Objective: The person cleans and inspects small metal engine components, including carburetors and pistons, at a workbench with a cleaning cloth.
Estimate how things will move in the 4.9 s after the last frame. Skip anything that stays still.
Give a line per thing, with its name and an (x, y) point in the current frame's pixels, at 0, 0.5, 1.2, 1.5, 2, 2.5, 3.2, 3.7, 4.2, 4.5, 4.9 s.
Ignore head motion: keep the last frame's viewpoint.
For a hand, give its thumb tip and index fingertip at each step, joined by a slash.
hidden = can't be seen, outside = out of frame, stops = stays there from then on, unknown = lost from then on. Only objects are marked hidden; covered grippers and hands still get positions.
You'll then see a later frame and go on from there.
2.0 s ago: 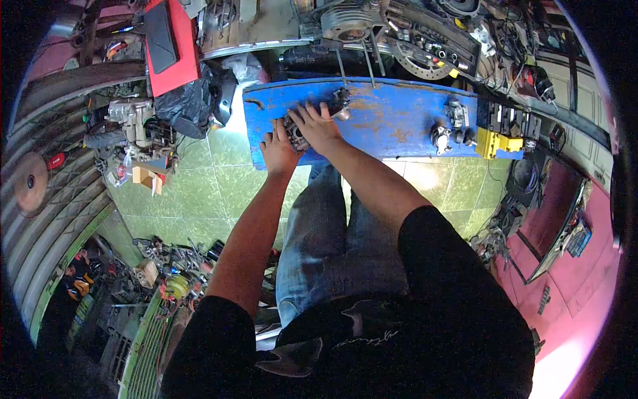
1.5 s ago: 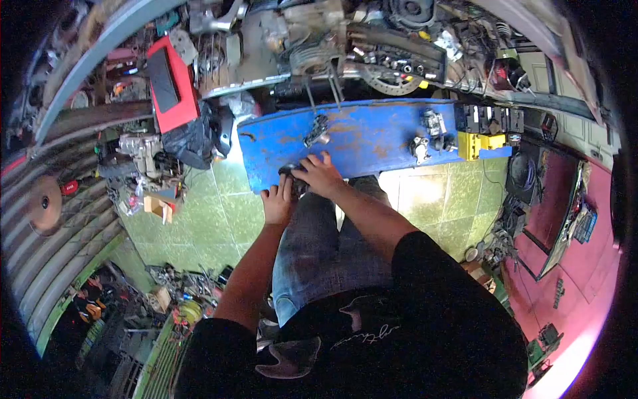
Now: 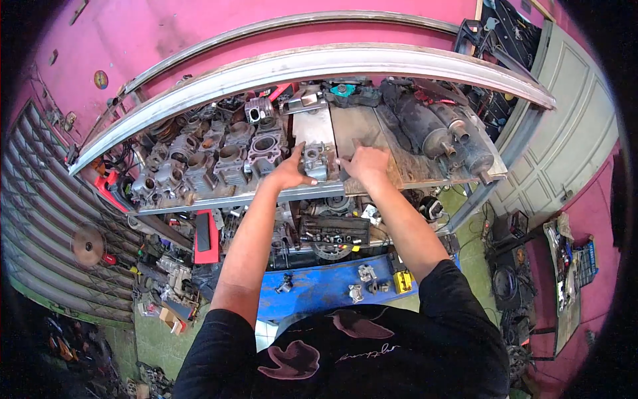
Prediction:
dark long-handled wire brush: (358, 146) (373, 157) (300, 153) (304, 144) (311, 144) (310, 141) (297, 158) (323, 144) (343, 175) (365, 178) (339, 150)
left hand: (315, 185)/(302, 143) (317, 181)/(301, 145) (321, 174)/(294, 158) (323, 175)/(294, 158) (323, 176)/(293, 158) (328, 176)/(295, 158) (316, 173)/(294, 157) (320, 178)/(305, 160) (321, 177)/(318, 157) (324, 178)/(322, 160) (308, 150)/(315, 162)
right hand: (341, 164)/(356, 139) (369, 169)/(381, 169) (311, 187)/(312, 162) (309, 176)/(315, 152) (318, 180)/(323, 156) (319, 168)/(321, 147) (310, 198)/(309, 172) (333, 168)/(334, 148) (349, 205)/(353, 180) (368, 211)/(375, 187) (348, 181)/(350, 157)

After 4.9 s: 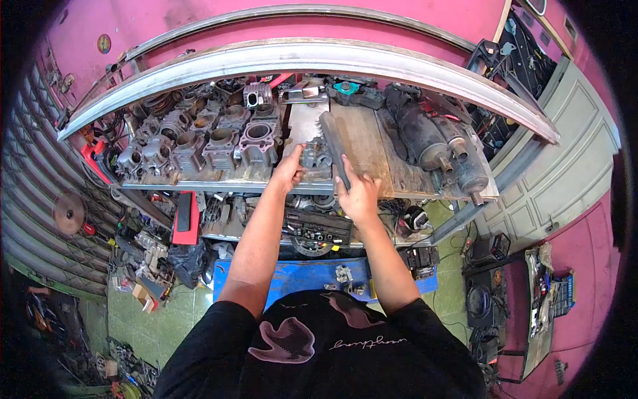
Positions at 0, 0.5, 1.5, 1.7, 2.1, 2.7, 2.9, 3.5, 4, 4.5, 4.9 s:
silver carburetor with float bowl: (314, 154) (312, 155) (313, 150) (314, 150) (312, 150) (303, 153) (303, 154) (302, 148) (311, 152) (311, 149) (311, 146)
dark long-handled wire brush: (335, 150) (326, 138) (358, 175) (348, 150) (360, 172) (315, 149) (320, 162) (343, 183) (330, 152) (335, 153) (331, 189)
left hand: (303, 144)/(307, 157) (301, 143)/(303, 159) (293, 140)/(303, 150) (292, 137)/(302, 154) (291, 138)/(303, 155) (311, 168)/(289, 147) (315, 167)/(289, 143) (313, 165)/(289, 141) (317, 163)/(302, 163) stops
right hand: (340, 183)/(345, 158) (333, 170)/(338, 145) (355, 198)/(364, 183) (354, 162)/(354, 159) (360, 194)/(366, 177) (322, 189)/(326, 162) (328, 200)/(331, 175) (344, 216)/(349, 194) (332, 189)/(341, 163) (330, 189)/(342, 164) (327, 222)/(339, 198)

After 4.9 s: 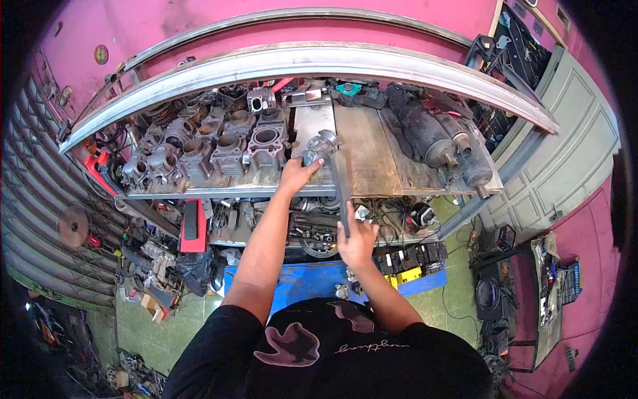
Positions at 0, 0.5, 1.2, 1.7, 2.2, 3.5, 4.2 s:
dark long-handled wire brush: (342, 190) (334, 178) (340, 176) (341, 152) (348, 168) (360, 146) (362, 155)
left hand: (322, 164)/(310, 167) (322, 179)/(315, 163) (323, 171)/(310, 166) (317, 141)/(320, 167) (302, 139)/(316, 167) (319, 169)/(293, 160) (313, 180)/(327, 165)
right hand: (340, 222)/(351, 199) (344, 215)/(344, 189) (349, 209)/(353, 184) (343, 188)/(354, 164) (342, 208)/(355, 184) (355, 172)/(358, 152) (328, 175)/(335, 160)

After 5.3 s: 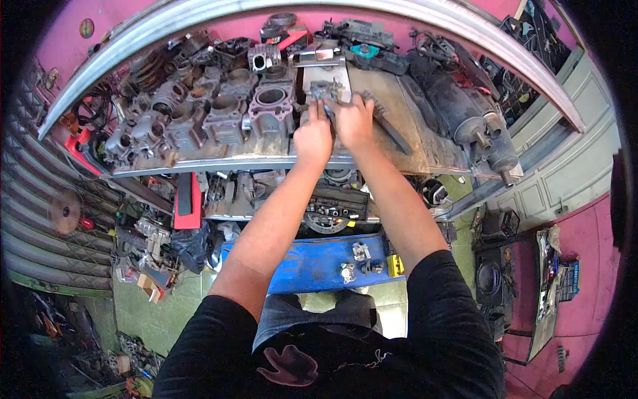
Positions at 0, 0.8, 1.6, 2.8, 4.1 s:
silver carburetor with float bowl: (325, 97) (320, 82) hidden hidden (313, 83)
small grey carburetor body: hidden hidden (264, 252) (287, 257) (343, 127)
left hand: (323, 124)/(319, 103) (322, 109)/(307, 86) (266, 300)/(263, 294) (282, 267)/(285, 270) (338, 143)/(325, 126)
right hand: (338, 113)/(326, 100) (324, 88)/(319, 87) (301, 270)/(298, 262) (333, 281)/(338, 265) (332, 113)/(342, 85)

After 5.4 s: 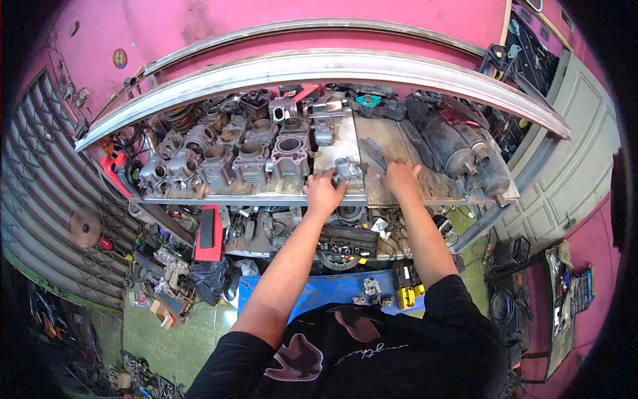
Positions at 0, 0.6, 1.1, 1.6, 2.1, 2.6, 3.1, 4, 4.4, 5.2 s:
small grey carburetor body: (346, 172) (346, 178) (345, 179) (341, 175) (342, 173) (345, 172) (345, 172) (329, 176) (344, 172) (346, 169)
dark long-handled wire brush: (380, 159) (354, 161) (353, 165) (360, 170) (366, 193) (379, 193) (372, 199) (341, 171) (376, 202) (362, 195)
left hand: (346, 184)/(333, 171) (347, 189)/(336, 172) (347, 187)/(336, 172) (347, 184)/(336, 172) (347, 183)/(336, 171) (347, 183)/(335, 171) (347, 184)/(334, 171) (340, 184)/(322, 169) (341, 184)/(330, 168) (333, 162)/(328, 174)
right hand: (381, 178)/(387, 158) (369, 191)/(371, 165) (364, 183)/(367, 167) (369, 194)/(375, 173) (371, 209)/(383, 189) (379, 208)/(390, 195) (366, 222)/(383, 203) (353, 191)/(353, 169) (384, 223)/(389, 200) (362, 220)/(375, 196)

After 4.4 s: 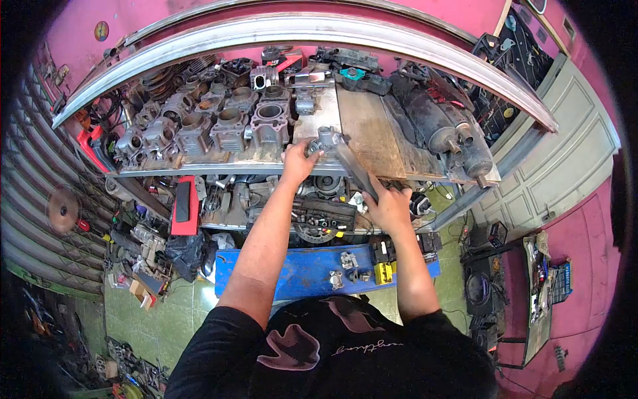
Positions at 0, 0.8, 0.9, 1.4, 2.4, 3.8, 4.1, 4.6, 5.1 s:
small grey carburetor body: (325, 141) (326, 138) (323, 141) (324, 139) (327, 136) (309, 128) stops
dark long-handled wire brush: (358, 172) (344, 164) (341, 147) (349, 144) (374, 141) (367, 141) stops
left hand: (321, 153)/(311, 137) (314, 131)/(308, 143) (313, 131)/(310, 143) (312, 130)/(315, 147) (312, 133)/(313, 146) (308, 135)/(304, 126) (306, 133)/(303, 125) (297, 191)/(294, 182) (286, 298)/(280, 295)
right hand: (365, 193)/(370, 171) (342, 190)/(356, 166) (340, 177)/(353, 152) (348, 178)/(361, 154) (374, 165)/(383, 144) (309, 137)/(310, 128) (309, 138)/(309, 126) (317, 204)/(315, 190) (347, 297)/(349, 291)

